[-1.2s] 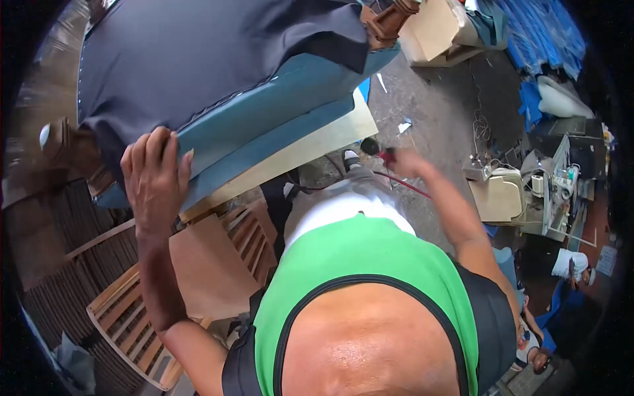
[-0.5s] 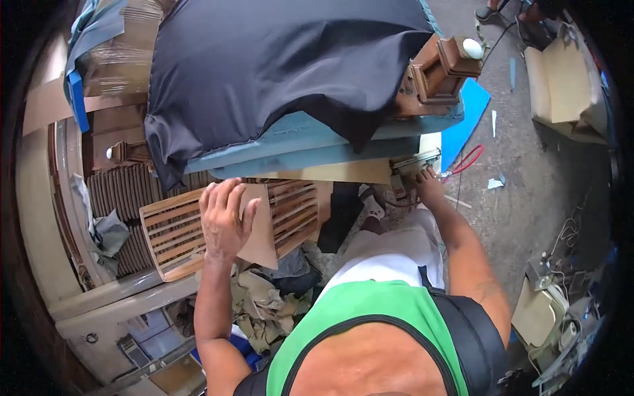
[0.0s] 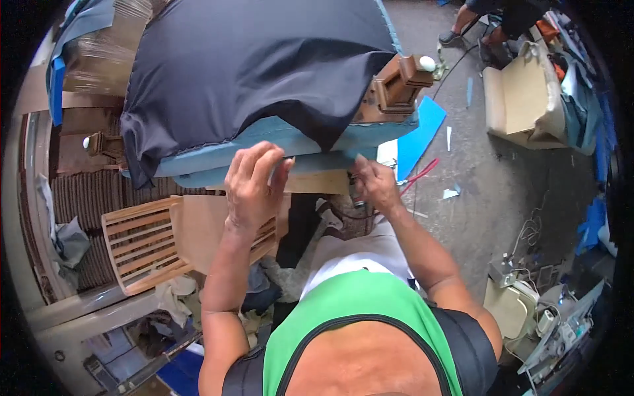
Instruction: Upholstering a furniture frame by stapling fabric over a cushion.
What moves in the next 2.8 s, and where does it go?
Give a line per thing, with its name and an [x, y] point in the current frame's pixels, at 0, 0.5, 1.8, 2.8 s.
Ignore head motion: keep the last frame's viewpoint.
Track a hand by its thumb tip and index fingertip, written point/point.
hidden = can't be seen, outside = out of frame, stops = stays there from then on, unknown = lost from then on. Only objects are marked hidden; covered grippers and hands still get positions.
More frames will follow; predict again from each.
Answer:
black fabric sheet: [253, 69] [260, 59] [261, 76] [267, 81]
left hand: [286, 158]/[282, 151] [320, 174]/[320, 168] [272, 130]/[260, 106] [304, 116]/[311, 88]
right hand: [359, 161]/[356, 173] [342, 152]/[343, 169] [370, 109]/[363, 114] [374, 120]/[366, 121]

